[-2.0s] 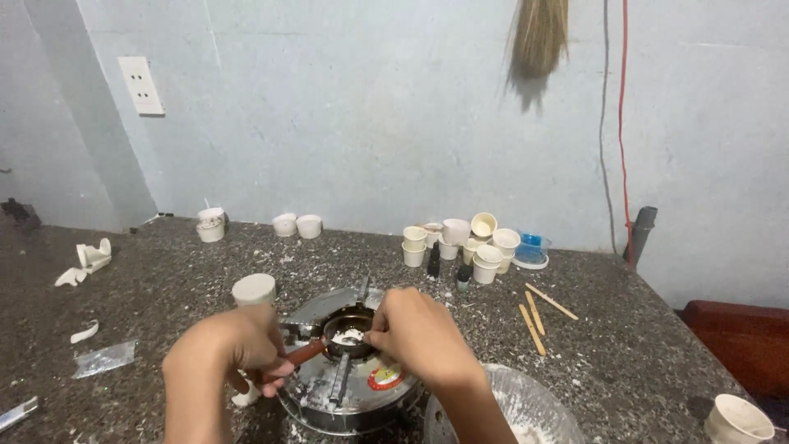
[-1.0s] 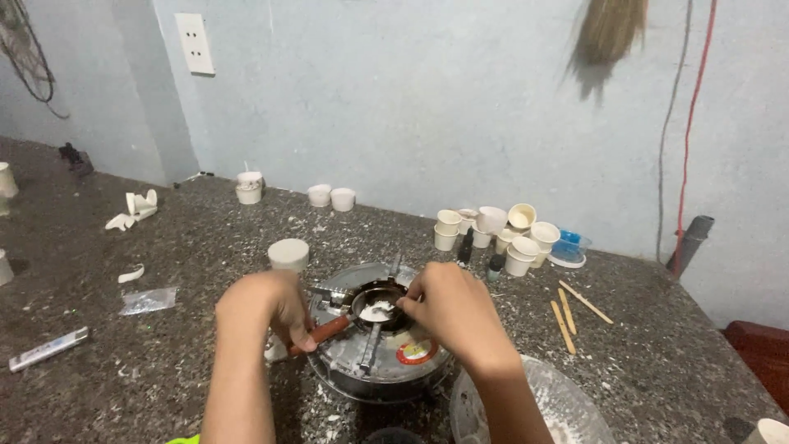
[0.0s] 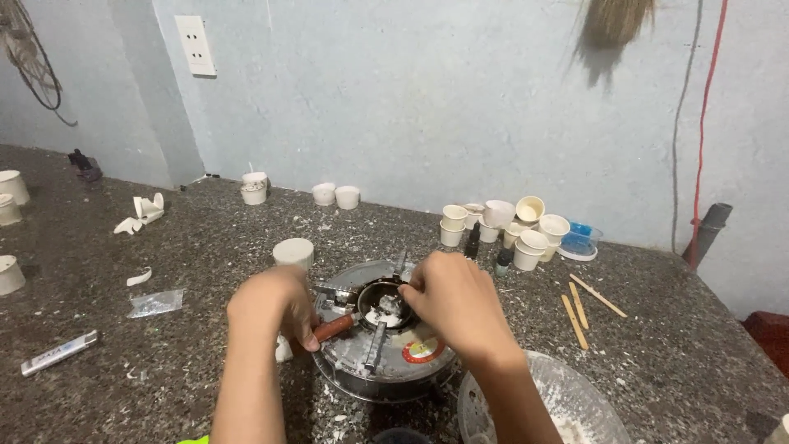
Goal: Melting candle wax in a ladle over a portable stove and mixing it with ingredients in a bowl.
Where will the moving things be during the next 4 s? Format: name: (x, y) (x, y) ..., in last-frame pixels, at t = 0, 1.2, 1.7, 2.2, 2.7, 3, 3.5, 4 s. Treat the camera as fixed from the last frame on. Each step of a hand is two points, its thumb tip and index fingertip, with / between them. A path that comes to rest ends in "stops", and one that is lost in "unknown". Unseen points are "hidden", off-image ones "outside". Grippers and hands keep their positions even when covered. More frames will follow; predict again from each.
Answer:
small metal spoon: (396, 297) (400, 312) (410, 293) (417, 287) (406, 299) (415, 308) (433, 319) (429, 302)
left hand: (321, 346)/(301, 325) (311, 344)/(312, 318) (310, 340)/(314, 318) (314, 341)/(315, 316) (317, 344)/(313, 322) (312, 335)/(314, 321) (305, 337)/(312, 315) (308, 333)/(311, 308)
right hand: (407, 301)/(415, 313) (411, 307)/(413, 310) (423, 293)/(425, 294) (431, 280)/(431, 283) (420, 294)/(421, 293) (423, 301)/(430, 310) (470, 317)/(465, 329) (448, 295)/(461, 311)

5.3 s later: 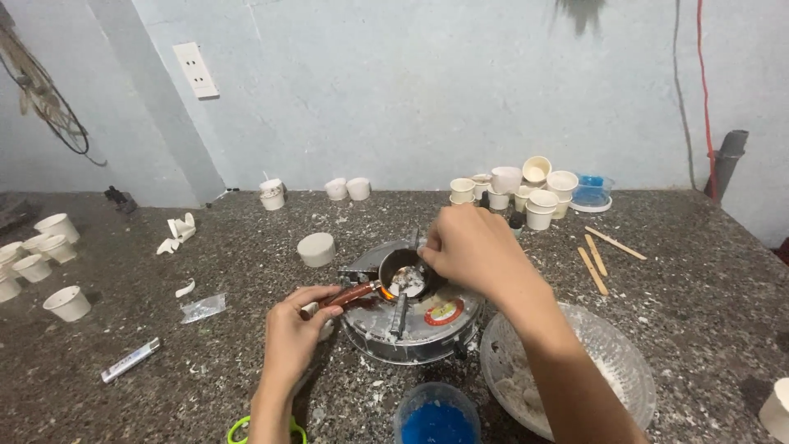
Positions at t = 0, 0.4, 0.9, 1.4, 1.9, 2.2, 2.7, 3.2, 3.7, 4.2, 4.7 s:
small metal spoon: (419, 265) (423, 264) (403, 272) (411, 264) (401, 276) (410, 265) (414, 277) (406, 280) (399, 280) (403, 276) (413, 279)
right hand: (426, 253)/(442, 273) (434, 248)/(456, 270) (404, 262)/(420, 283) (415, 246)/(416, 259) (404, 264)/(411, 279) (415, 252)/(418, 258) (420, 267)/(426, 274) (408, 266)/(412, 270) (400, 270)/(407, 276) (408, 266)/(408, 268) (416, 275)/(420, 278)

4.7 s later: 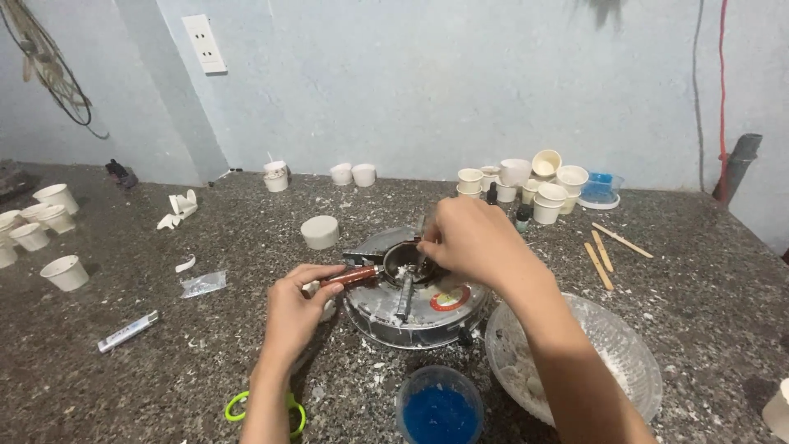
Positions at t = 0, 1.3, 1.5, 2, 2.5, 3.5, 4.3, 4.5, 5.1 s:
small metal spoon: (422, 260) (433, 270) (433, 270) (435, 272) (434, 272) (422, 247) stops
right hand: (425, 256)/(429, 259) (456, 264)/(467, 262) (457, 271)/(469, 267) (461, 280)/(470, 273) (460, 282)/(467, 276) (430, 225)/(437, 233) (427, 226)/(438, 237) (428, 233)/(439, 243) (432, 231)/(440, 239)

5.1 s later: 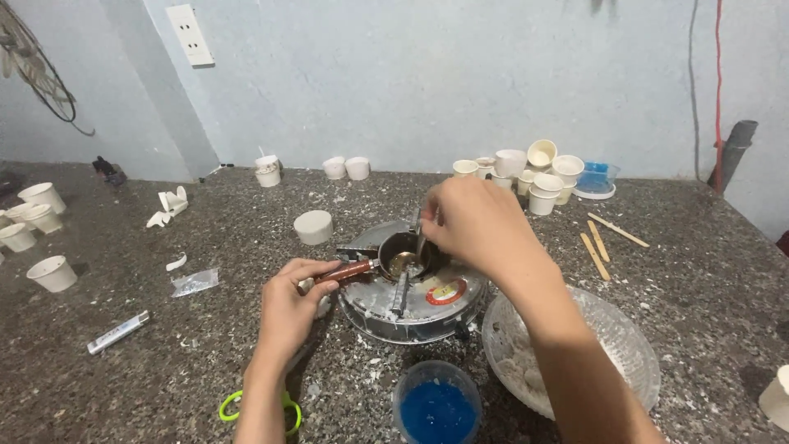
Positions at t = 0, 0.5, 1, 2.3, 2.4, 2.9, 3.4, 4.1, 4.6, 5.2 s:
small metal spoon: (420, 245) (419, 246) (424, 249) (432, 233) (433, 233) (434, 237) (434, 237) (412, 258) (422, 234) (419, 258)
right hand: (428, 226)/(436, 233) (433, 221)/(432, 233) (439, 219)/(439, 230) (450, 208)/(455, 211) (450, 208)/(456, 212) (452, 213)/(456, 213) (453, 211)/(461, 210) (415, 247)/(419, 246) (432, 217)/(434, 217) (428, 245)/(441, 255)

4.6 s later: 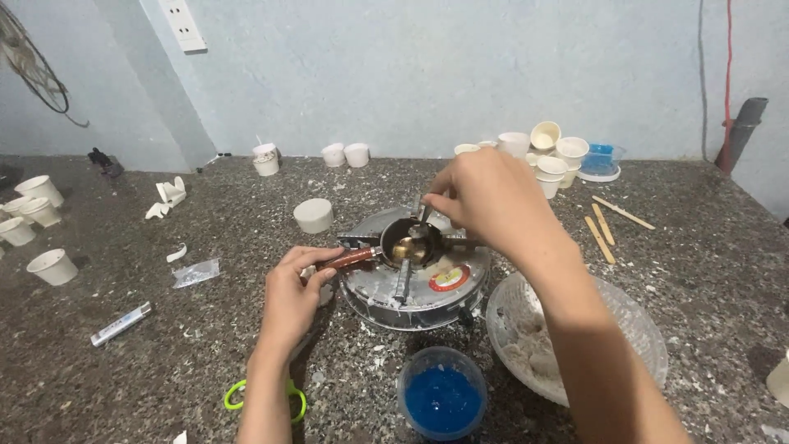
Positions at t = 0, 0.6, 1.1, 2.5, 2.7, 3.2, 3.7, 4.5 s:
small metal spoon: (423, 218) (420, 244) (413, 239) (427, 218) (419, 219) (424, 240) (405, 247) (419, 225)
right hand: (433, 201)/(435, 200) (430, 230)/(442, 240) (425, 222)/(442, 227) (441, 194)/(451, 205) (432, 199)/(443, 212) (422, 215)/(437, 224) (406, 227)/(421, 237) (427, 205)/(440, 211)

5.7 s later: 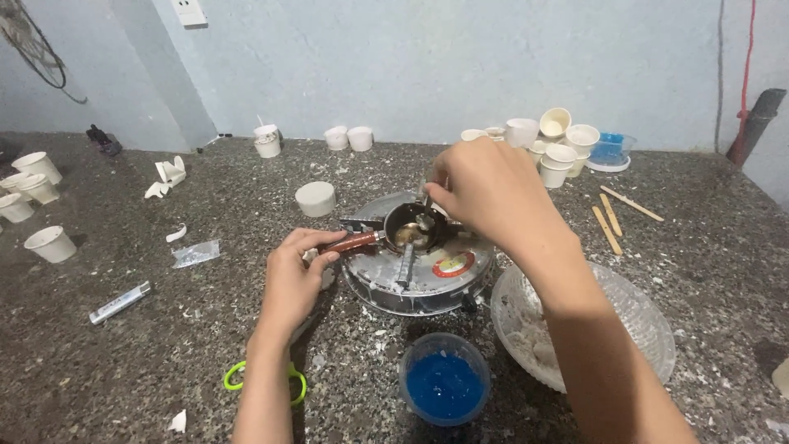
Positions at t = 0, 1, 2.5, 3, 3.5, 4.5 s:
small metal spoon: (427, 211) (420, 220) (425, 223) (421, 224) (419, 228) (426, 196)
right hand: (436, 187)/(445, 194) (424, 196)/(435, 200) (430, 200)/(438, 204) (426, 204)/(433, 205) (424, 208)/(430, 210) (443, 171)/(445, 170)

